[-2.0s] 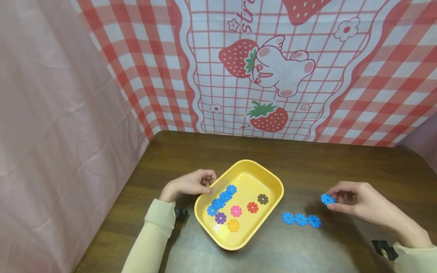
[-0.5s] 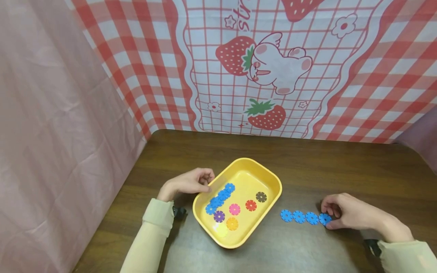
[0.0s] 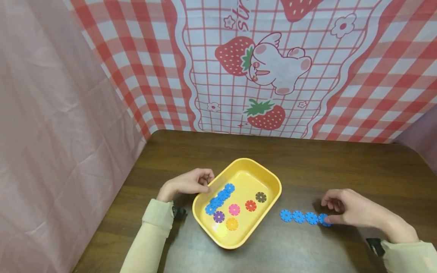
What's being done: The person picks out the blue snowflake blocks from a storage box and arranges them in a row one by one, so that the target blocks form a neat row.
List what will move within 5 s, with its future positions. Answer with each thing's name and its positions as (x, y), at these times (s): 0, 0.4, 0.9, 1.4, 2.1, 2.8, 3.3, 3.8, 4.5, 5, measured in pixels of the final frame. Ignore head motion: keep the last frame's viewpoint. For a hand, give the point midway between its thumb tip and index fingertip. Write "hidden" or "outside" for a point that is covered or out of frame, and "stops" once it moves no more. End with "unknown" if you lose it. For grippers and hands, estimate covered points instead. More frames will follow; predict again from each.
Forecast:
blue snowflake block: (229, 188) (229, 188) (229, 188) (229, 188) (229, 188) (229, 188) (229, 188) (230, 188) (238, 185) (259, 184)
right hand: (325, 212) (317, 202) (297, 195) (269, 188) (245, 184) (235, 187) (233, 187) (236, 189) (243, 187) (264, 186)

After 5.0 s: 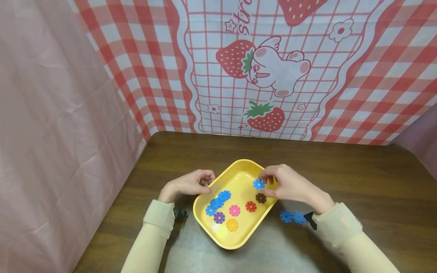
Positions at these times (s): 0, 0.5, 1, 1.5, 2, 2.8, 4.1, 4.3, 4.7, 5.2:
blue snowflake block: (259, 184) (290, 183) (315, 193) (341, 198) (340, 208) (337, 219) stops
right hand: (264, 187) (293, 187) (319, 196) (344, 201) (342, 210) (341, 220) (341, 219) (339, 216) (333, 206) (308, 189)

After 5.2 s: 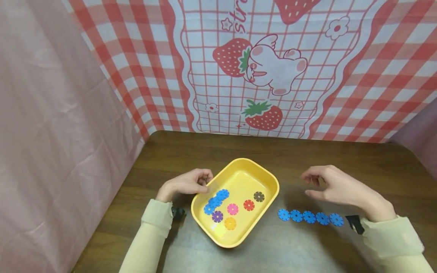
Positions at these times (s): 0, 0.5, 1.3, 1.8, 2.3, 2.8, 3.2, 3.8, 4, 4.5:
blue snowflake block: (223, 195) (223, 195) (223, 195) (223, 195) (221, 195) (222, 194) (228, 190) (248, 186) (259, 184) (293, 184)
right hand: (305, 187) (270, 181) (231, 188) (226, 195) (224, 197) (225, 194) (231, 190) (252, 188) (263, 187) (295, 187)

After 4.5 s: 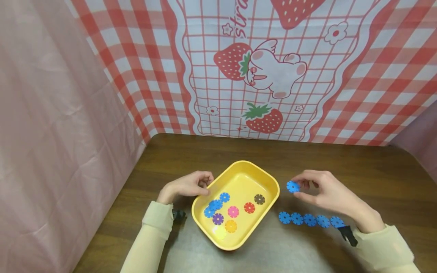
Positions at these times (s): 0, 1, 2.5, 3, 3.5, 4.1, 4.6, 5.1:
blue snowflake block: (293, 187) (344, 198) (351, 222) stops
right hand: (295, 189) (346, 201) (353, 222) (354, 223) (354, 219) (329, 195) (296, 184) (268, 182)

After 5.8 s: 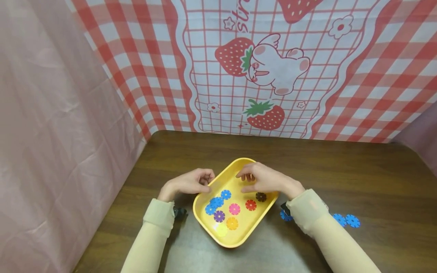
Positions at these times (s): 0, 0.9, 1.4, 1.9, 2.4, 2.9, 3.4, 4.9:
blue snowflake block: (226, 195) (226, 195) (226, 195) (228, 192) (239, 186) (262, 183) (288, 185) (363, 205)
right hand: (243, 184) (231, 194) (228, 195) (231, 192) (242, 187) (265, 185) (290, 188) (363, 206)

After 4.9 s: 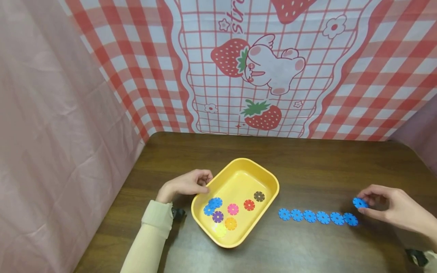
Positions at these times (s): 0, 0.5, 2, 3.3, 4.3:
blue snowflake block: (360, 203) (365, 215) (364, 220) stops
right hand: (360, 205) (366, 215) (365, 213) (293, 183) (247, 186)

